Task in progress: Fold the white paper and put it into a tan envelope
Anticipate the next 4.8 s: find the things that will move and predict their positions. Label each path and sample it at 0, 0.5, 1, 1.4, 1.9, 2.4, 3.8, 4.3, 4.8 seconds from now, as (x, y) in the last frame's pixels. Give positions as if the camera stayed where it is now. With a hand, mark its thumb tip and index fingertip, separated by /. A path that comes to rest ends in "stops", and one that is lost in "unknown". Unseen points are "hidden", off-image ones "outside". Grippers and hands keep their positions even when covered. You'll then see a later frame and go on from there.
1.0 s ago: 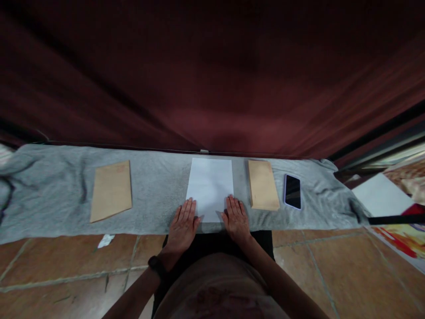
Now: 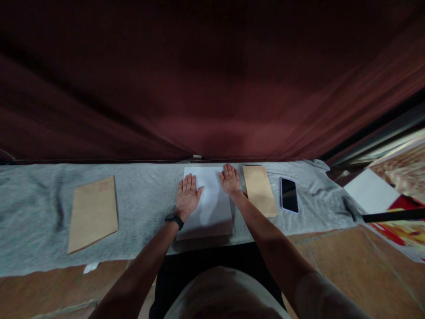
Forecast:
white sheet of paper: (205, 200) (205, 200) (205, 200) (206, 201) (206, 214) (207, 202) (207, 197) stops
left hand: (201, 188)/(194, 177) (200, 221)/(198, 205) (188, 242)/(194, 225) (184, 237)/(195, 225) (185, 250)/(189, 237) (186, 216)/(186, 219) (188, 198)/(185, 203) (188, 197)/(184, 202) (206, 199)/(204, 187)
right hand: (220, 173)/(224, 166) (216, 216)/(217, 200) (224, 239)/(223, 220) (226, 236)/(223, 220) (233, 239)/(226, 236) (230, 207)/(229, 212) (225, 192)/(228, 183) (209, 200)/(214, 187) (210, 201)/(214, 188)

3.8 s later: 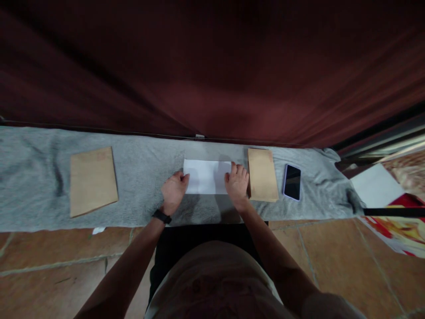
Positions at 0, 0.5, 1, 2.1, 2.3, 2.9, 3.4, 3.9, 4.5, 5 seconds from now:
white sheet of paper: (207, 177) (207, 177) (207, 177) (205, 176) (206, 175) (205, 176) (205, 176) (212, 148) (209, 193) (210, 191)
left hand: (188, 176)/(184, 180) (188, 175)/(184, 180) (206, 179)/(205, 166) (194, 180)/(187, 167) (200, 177)/(197, 164) (192, 184)/(186, 170) (196, 167)/(197, 155) (192, 153)/(193, 151) (183, 210)/(196, 202) (207, 190)/(212, 175)
right hand: (226, 173)/(230, 165) (209, 180)/(215, 168) (211, 181)/(215, 169) (222, 173)/(228, 164) (214, 172)/(219, 162) (222, 171)/(222, 162) (223, 170)/(223, 161) (235, 151)/(229, 150) (235, 210)/(225, 208) (208, 189)/(211, 176)

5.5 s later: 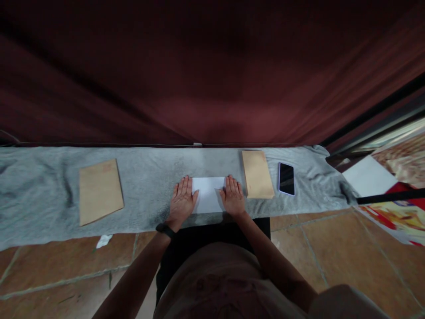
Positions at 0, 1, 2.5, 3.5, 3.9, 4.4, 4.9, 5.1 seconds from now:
left hand: (196, 192)/(190, 179) (197, 194)/(192, 181) (212, 210)/(214, 197) (207, 192)/(204, 179) (202, 194)/(196, 181) (194, 196)/(186, 183) (203, 205)/(200, 191) (198, 206)/(193, 191)
right hand: (221, 190)/(226, 178) (221, 191)/(226, 180) (213, 197)/(214, 185) (215, 193)/(216, 181) (218, 192)/(221, 180) (222, 192)/(226, 180) (218, 200)/(220, 187) (223, 199)/(225, 186)

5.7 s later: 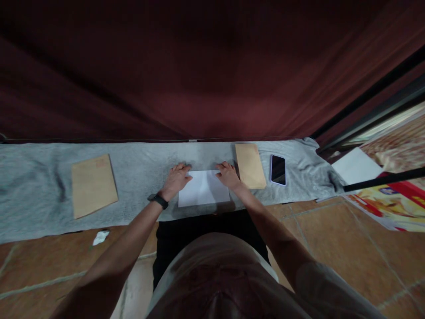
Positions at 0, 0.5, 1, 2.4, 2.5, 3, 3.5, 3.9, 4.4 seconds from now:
white sheet of paper: (204, 188) (202, 154) (204, 183) stops
left hand: (189, 178)/(191, 171) (181, 157)/(182, 158) (186, 202)/(194, 198) (196, 184)/(188, 172) (196, 184)/(187, 173) (205, 188)/(200, 176) (199, 185)/(195, 173) (188, 191)/(182, 179) (188, 196)/(185, 183)
right hand: (218, 174)/(216, 169) (224, 156)/(219, 156) (226, 198)/(219, 197) (215, 181)/(220, 169) (216, 181)/(220, 169) (215, 180)/(218, 169) (209, 182)/(210, 171) (214, 176)/(215, 167) (216, 173)/(214, 171)

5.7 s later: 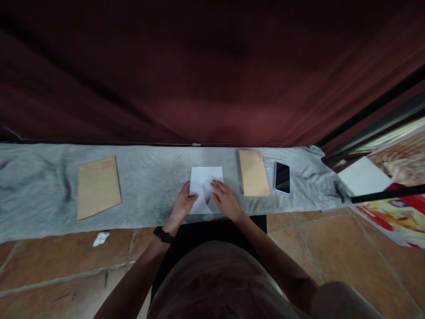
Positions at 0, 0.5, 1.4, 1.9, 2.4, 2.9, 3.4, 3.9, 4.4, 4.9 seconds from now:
left hand: (196, 197)/(192, 184) (216, 194)/(211, 180) (195, 218)/(201, 203) (190, 215)/(200, 202) (194, 209)/(197, 208) (190, 199)/(191, 200) (190, 191)/(190, 194) (190, 185)/(189, 187) (190, 182)/(188, 185) (190, 182)/(188, 184)
right hand: (214, 195)/(210, 186) (213, 198)/(209, 186) (220, 215)/(217, 198) (218, 218)/(217, 200) (222, 210)/(216, 203) (223, 196)/(222, 201) (221, 185)/(222, 187) (219, 179)/(221, 181) (218, 176)/(221, 176) (202, 190)/(203, 180)

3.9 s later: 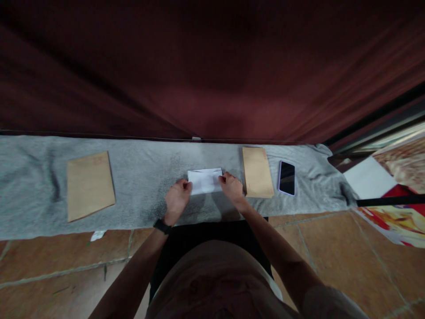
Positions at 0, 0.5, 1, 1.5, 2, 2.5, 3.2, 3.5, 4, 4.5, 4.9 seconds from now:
left hand: (189, 184)/(188, 186) (190, 182)/(187, 183) (190, 181)/(188, 183) (190, 182)/(186, 183) (205, 188)/(204, 177) (201, 191)/(204, 178) (196, 188)/(193, 175) (209, 185)/(205, 172) (201, 188)/(196, 174) (205, 190)/(197, 174) (206, 192)/(197, 175)
right hand: (221, 178)/(223, 180) (220, 175)/(223, 174) (203, 190)/(204, 179) (203, 190)/(204, 178) (208, 187)/(205, 177) (203, 180)/(204, 171) (218, 181)/(219, 171) (217, 182)/(218, 171) (206, 186)/(207, 174) (210, 198)/(211, 183) (224, 237)/(217, 235)

